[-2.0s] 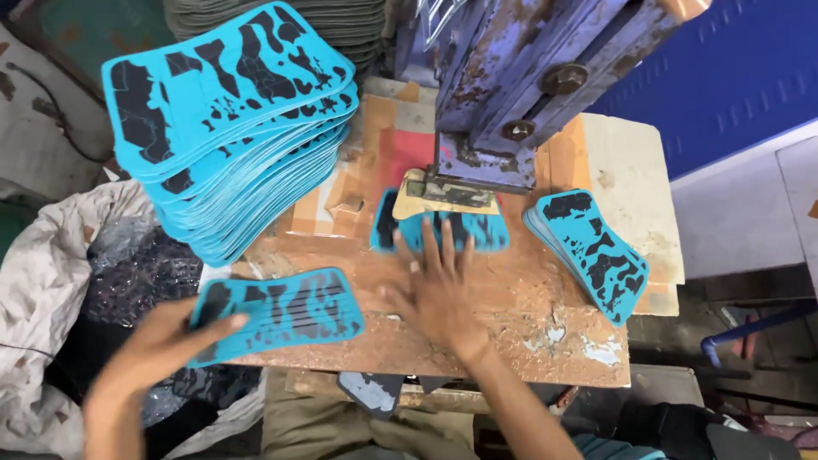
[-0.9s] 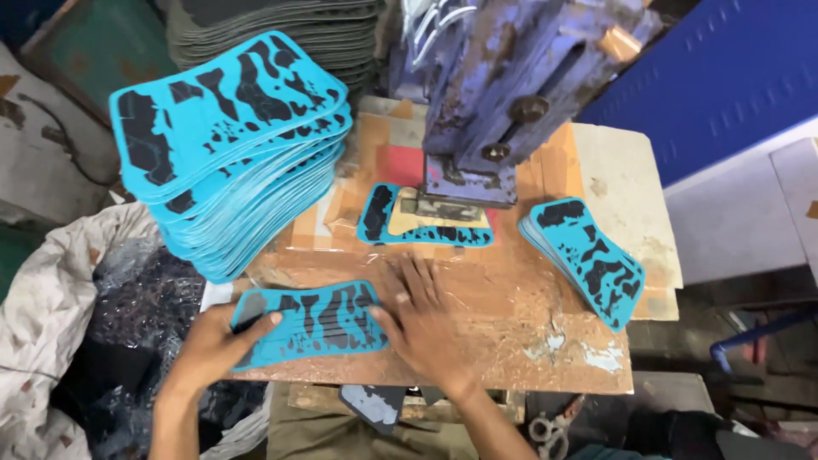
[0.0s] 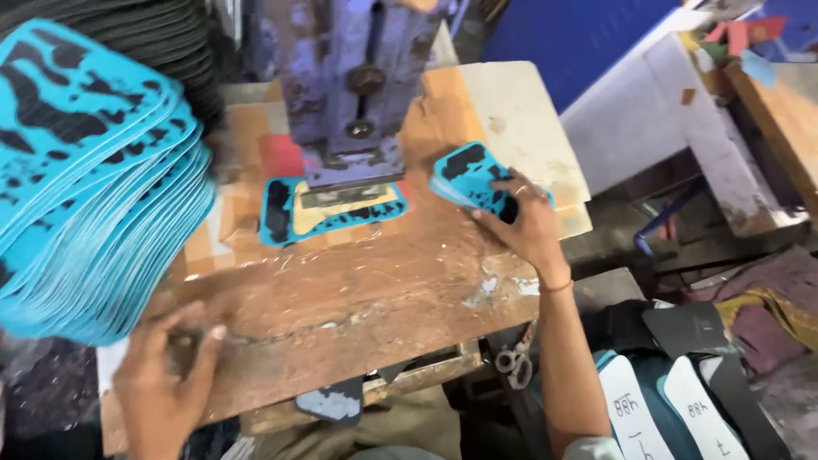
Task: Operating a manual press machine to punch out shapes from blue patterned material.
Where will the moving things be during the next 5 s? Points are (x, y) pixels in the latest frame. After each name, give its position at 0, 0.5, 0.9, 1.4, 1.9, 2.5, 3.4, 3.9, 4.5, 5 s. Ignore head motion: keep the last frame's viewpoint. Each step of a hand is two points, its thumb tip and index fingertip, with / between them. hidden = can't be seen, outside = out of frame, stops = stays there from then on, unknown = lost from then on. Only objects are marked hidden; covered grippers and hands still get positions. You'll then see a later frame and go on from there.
blue and black patterned piece: (332, 217) (332, 217) (335, 220) (212, 329) (234, 329) (243, 326) outside stops
blue and black patterned piece: (488, 184) (390, 278) (359, 297) (343, 241) (325, 219) (338, 217) (338, 217) (336, 214) (226, 341) (234, 339)
blue and black patterned piece: hidden (505, 214) (505, 214) (505, 214) (505, 214) (505, 214) (391, 292) (373, 292) (334, 222) (330, 221)
left hand: (213, 328)/(189, 310) (243, 293)/(217, 269) (285, 216)/(268, 225) (147, 385)/(154, 372) (198, 352)/(201, 346) (201, 348)/(193, 348) (252, 311)/(244, 290) (287, 214)/(272, 220) (188, 354)/(177, 370) (196, 342)/(186, 352)
right hand: (477, 214)/(496, 184) (389, 320)/(394, 294) (360, 322)/(367, 309) (313, 324)/(313, 262) (281, 289)/(288, 237) (343, 349)/(341, 309) (390, 329)/(395, 301) (369, 312)/(374, 300) (287, 286)/(292, 225) (278, 301)/(284, 237)

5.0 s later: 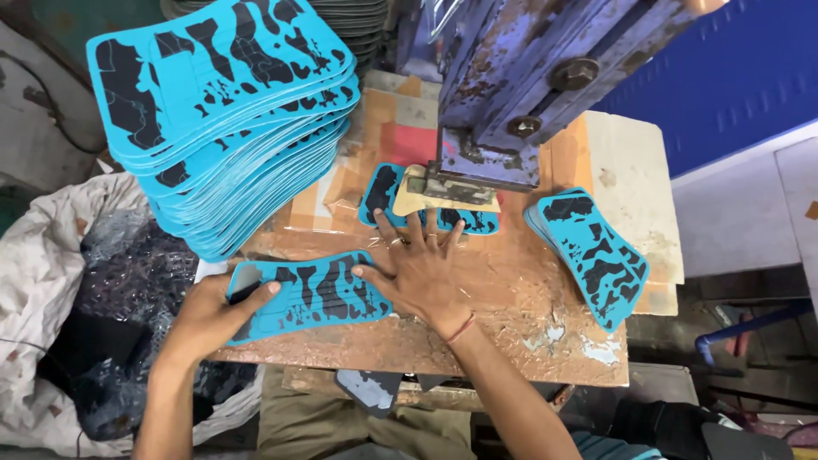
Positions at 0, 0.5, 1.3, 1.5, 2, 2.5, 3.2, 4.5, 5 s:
blue and black patterned piece: (309, 295) (306, 299) (216, 52) (216, 52) (216, 52) (216, 52) (216, 52) hidden hidden
blue and black patterned piece: (429, 211) (428, 208) (428, 208) (428, 208) (428, 208) (360, 260) (297, 286) (213, 53) (213, 53)
blue and black patterned piece: (593, 256) (593, 256) (597, 236) (598, 242) (451, 289) (448, 291) (424, 205) stops
left hand: (274, 287)/(261, 293) (265, 295)/(260, 293) (116, 70)/outside (261, 213)/(241, 191) (343, 215)/(319, 176) (306, 267)/(287, 283) (258, 296)/(254, 301) unknown
right hand: (356, 272)/(378, 213) (398, 338)/(411, 290) (577, 261)/(596, 234) (588, 256)/(595, 236) (433, 319)/(446, 296) (383, 367)/(407, 307) (355, 260)/(376, 208) (417, 324)/(422, 308) (414, 320)/(417, 301)

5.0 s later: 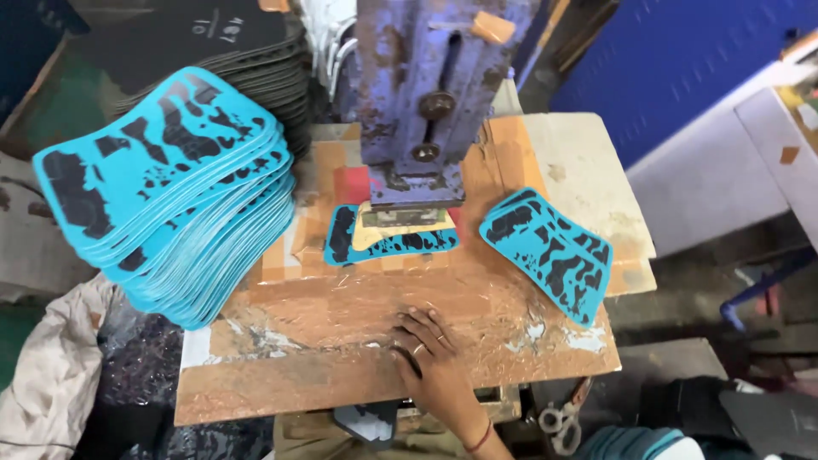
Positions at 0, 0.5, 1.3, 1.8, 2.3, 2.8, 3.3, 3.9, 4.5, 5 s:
blue and black patterned piece: (390, 241) (390, 241) (390, 241) (390, 241) (390, 241) (396, 240) (276, 361) (281, 356) (130, 160) (130, 160)
blue and black patterned piece: (546, 259) (546, 259) (546, 259) (539, 236) (425, 314) (421, 315) (390, 245) (383, 239) stops
blue and black patterned piece: hidden hidden hidden hidden (540, 256) (540, 256) (540, 256) (540, 256) (540, 256) (541, 236)
left hand: (322, 441)/(312, 422) outside/(520, 431) (300, 331)/(290, 335) (300, 327)/(290, 331) (290, 318)/(285, 311) (349, 238)/(337, 247) (241, 369)/(236, 368) (246, 360)/(246, 355) (144, 171)/outside (168, 235)/(62, 130)
right hand: (395, 357)/(394, 337) (391, 352)/(389, 336) (397, 358)/(395, 338) (534, 268)/(549, 243) (403, 355)/(408, 326) (395, 356)/(402, 323) (341, 308)/(349, 254) (359, 341)/(362, 292) (454, 322)/(475, 301) (538, 256)/(542, 242)

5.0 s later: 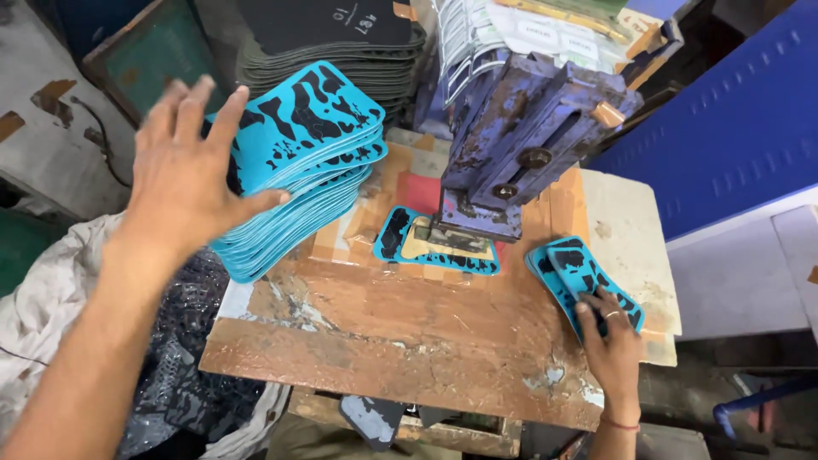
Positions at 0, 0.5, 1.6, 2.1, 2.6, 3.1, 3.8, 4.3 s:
blue and black patterned piece: (435, 250) (435, 250) (320, 323) (323, 325) (319, 306) (282, 134) stops
blue and black patterned piece: (596, 289) (465, 329) (439, 249) (436, 247) (436, 247) (436, 247) (452, 255) (303, 335)
blue and black patterned piece: hidden (590, 304) (590, 304) (590, 304) (590, 304) (604, 291) (468, 335) (454, 283)
left hand: (278, 198)/(239, 87) (377, 268)/(362, 235) (286, 319)/(287, 318) (287, 320)/(274, 335) (282, 309)/(279, 291) (169, 173)/(113, 119) (403, 244)/(388, 241) (256, 346)/(252, 344)
right hand: (583, 308)/(588, 295) (443, 348)/(455, 340) (373, 298)/(394, 249) (404, 357)/(415, 315) (422, 368)/(433, 327) (583, 317)/(597, 302) (440, 360)/(452, 338) (391, 346)/(414, 292)

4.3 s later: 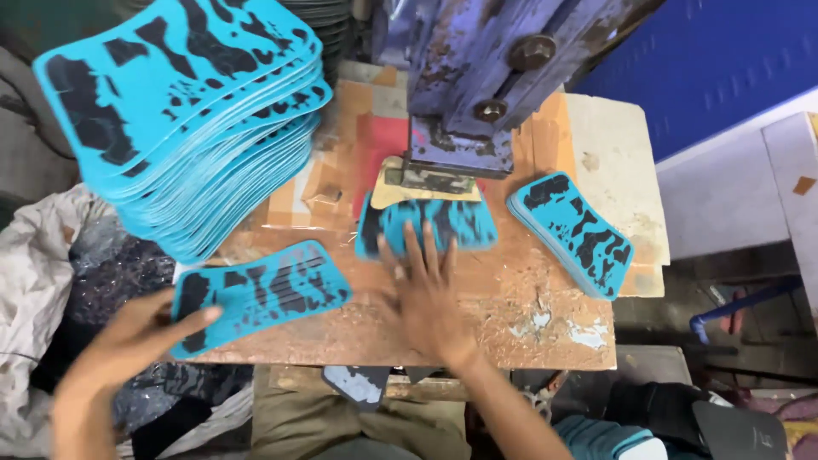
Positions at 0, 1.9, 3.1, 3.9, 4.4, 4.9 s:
blue and black patterned piece: (262, 298) (202, 50) (202, 50) (202, 50) hidden hidden
blue and black patterned piece: (427, 224) (416, 198) (298, 300) (304, 303) (175, 13) (180, 47)
blue and black patterned piece: (575, 234) (543, 246) (414, 194) stops
blue and black patterned piece: hidden (581, 231) (581, 231) (581, 231) (579, 213) (455, 295)
left hand: (217, 312)/(215, 309) (313, 296)/(305, 265) (260, 295)/(250, 298) (266, 302)/(265, 299) (89, 27)/outside (328, 292)/(322, 267)
right hand: (365, 297)/(384, 238) (524, 261)/(527, 249) (352, 258)/(370, 202) (392, 333)/(407, 287) (563, 245)/(585, 223) (431, 322)/(444, 296)

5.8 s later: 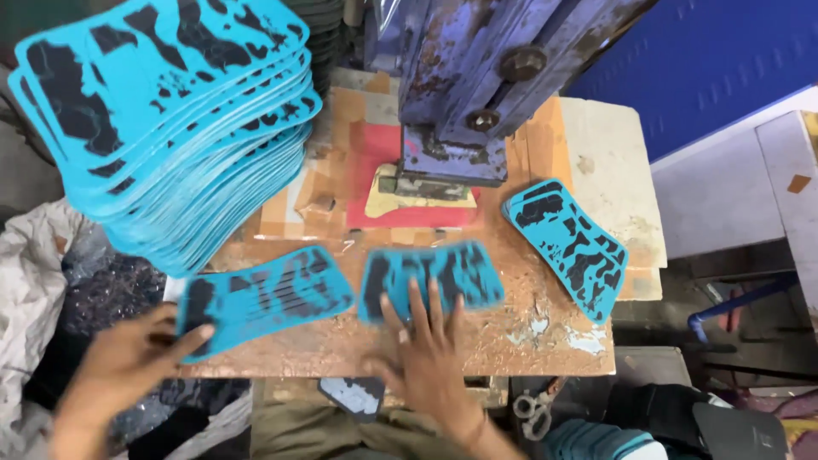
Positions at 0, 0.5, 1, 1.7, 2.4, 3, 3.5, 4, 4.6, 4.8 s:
blue and black patterned piece: (266, 300) (284, 300) (291, 305) (127, 25) (163, 69) (163, 69) (163, 69) (163, 69) hidden hidden
blue and black patterned piece: (429, 281) (399, 206) (402, 206) (402, 206) (402, 206) (259, 311) (294, 310) (284, 316) (129, 43) (151, 45)
blue and black patterned piece: (567, 248) (567, 248) (567, 248) (574, 216) (443, 287) (427, 258) (409, 210) (402, 206) stops
blue and black patterned piece: hidden hidden hidden hidden (570, 242) (570, 242) (570, 242) (570, 242) (570, 242) (557, 228)
left hand: (221, 319)/(217, 308) (247, 307)/(241, 315) (249, 312)/(244, 318) (50, 43)/outside (333, 221)/(314, 193) (217, 319)/(212, 306) (251, 310)/(249, 313) (241, 319)/(238, 311) (11, 55)/outside (170, 212)/(146, 197)
right hand: (367, 354)/(386, 292) (327, 261)/(347, 211) (389, 336)/(400, 295) (553, 248)/(570, 230) (410, 316)/(422, 293) (366, 337)/(385, 275) (340, 267)/(359, 217) (378, 337)/(391, 291) (525, 248)/(564, 212) (545, 248)/(571, 221)

